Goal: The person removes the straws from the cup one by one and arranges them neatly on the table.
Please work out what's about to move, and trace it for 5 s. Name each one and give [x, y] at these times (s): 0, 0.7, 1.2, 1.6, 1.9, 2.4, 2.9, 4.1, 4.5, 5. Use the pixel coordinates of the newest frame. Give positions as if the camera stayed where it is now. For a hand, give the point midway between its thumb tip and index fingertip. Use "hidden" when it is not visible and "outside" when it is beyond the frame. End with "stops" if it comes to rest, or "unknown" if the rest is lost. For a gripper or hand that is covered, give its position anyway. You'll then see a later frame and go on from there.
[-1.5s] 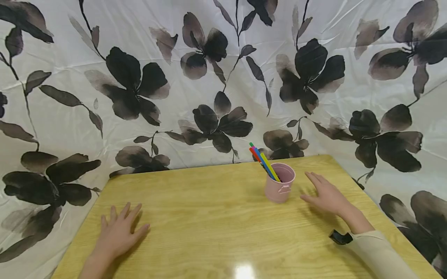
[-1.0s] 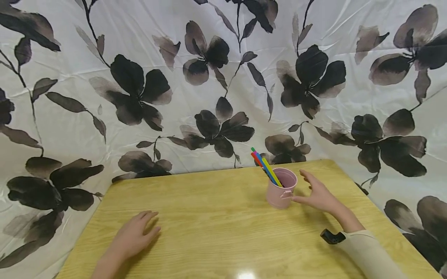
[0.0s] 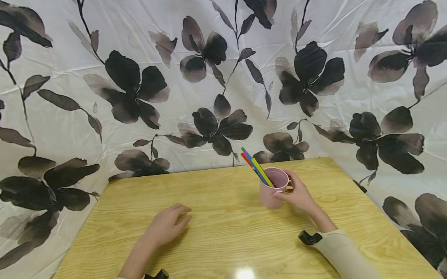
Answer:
pink cup: [274, 188] [264, 188] [263, 189] [263, 188] stops
red straw: [255, 170] [255, 170] [255, 170] [247, 165] [249, 164] [249, 164] [244, 151] [221, 150] [225, 173] [230, 188]
left hand: [186, 212] [213, 187] [226, 165] [229, 160] [229, 158] [231, 158] [223, 144] [197, 126] [209, 150] [219, 166]
right hand: [271, 182] [261, 181] stops

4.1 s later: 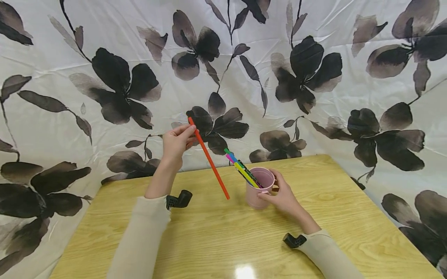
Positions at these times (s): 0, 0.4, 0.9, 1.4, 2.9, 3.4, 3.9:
red straw: [209, 158] [217, 180] [224, 194] [222, 199] [227, 200] stops
left hand: [190, 126] [204, 150] [215, 166] [217, 172] [218, 174] stops

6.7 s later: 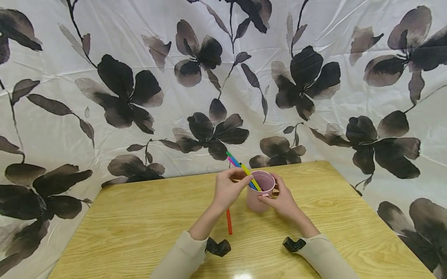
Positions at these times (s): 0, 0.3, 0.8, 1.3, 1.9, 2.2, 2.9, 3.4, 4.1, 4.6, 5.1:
yellow straw: [251, 177] [249, 175] [229, 157] [190, 143] [197, 175] [204, 191] [209, 206] [211, 206] stops
left hand: [243, 175] [239, 170] [216, 148] [176, 123] [186, 145] [196, 159] [202, 175] [205, 178] [207, 179] stops

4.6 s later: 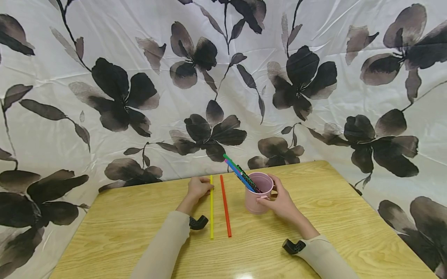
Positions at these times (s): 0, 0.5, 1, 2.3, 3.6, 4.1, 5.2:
left hand: [206, 182] [206, 183] [206, 184] [206, 185] [208, 185] [205, 180] [227, 172]

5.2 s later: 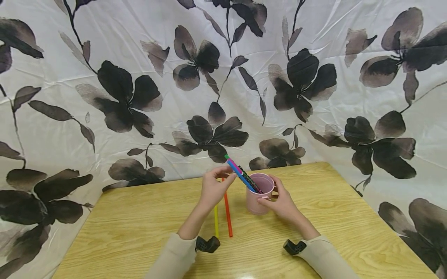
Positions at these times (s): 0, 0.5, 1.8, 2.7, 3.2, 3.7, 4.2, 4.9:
blue straw: [242, 177] [243, 178] [184, 184] [194, 204] [201, 207] [204, 207] stops
left hand: [228, 172] [233, 172] [175, 154] [189, 173] [196, 180] [199, 183] stops

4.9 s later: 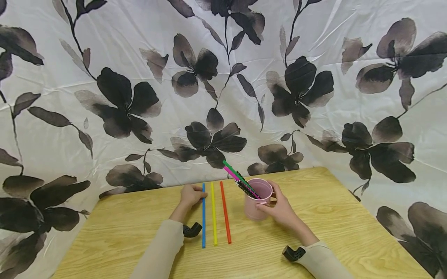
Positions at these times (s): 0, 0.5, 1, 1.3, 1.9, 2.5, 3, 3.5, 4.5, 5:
magenta straw: [241, 182] [241, 182] [241, 182] [241, 182] [241, 182] [241, 182] [244, 184] [233, 172] [181, 168] [183, 186]
left hand: [199, 191] [199, 190] [199, 191] [199, 191] [199, 185] [224, 179] [231, 177] [215, 160] [169, 138] [175, 154]

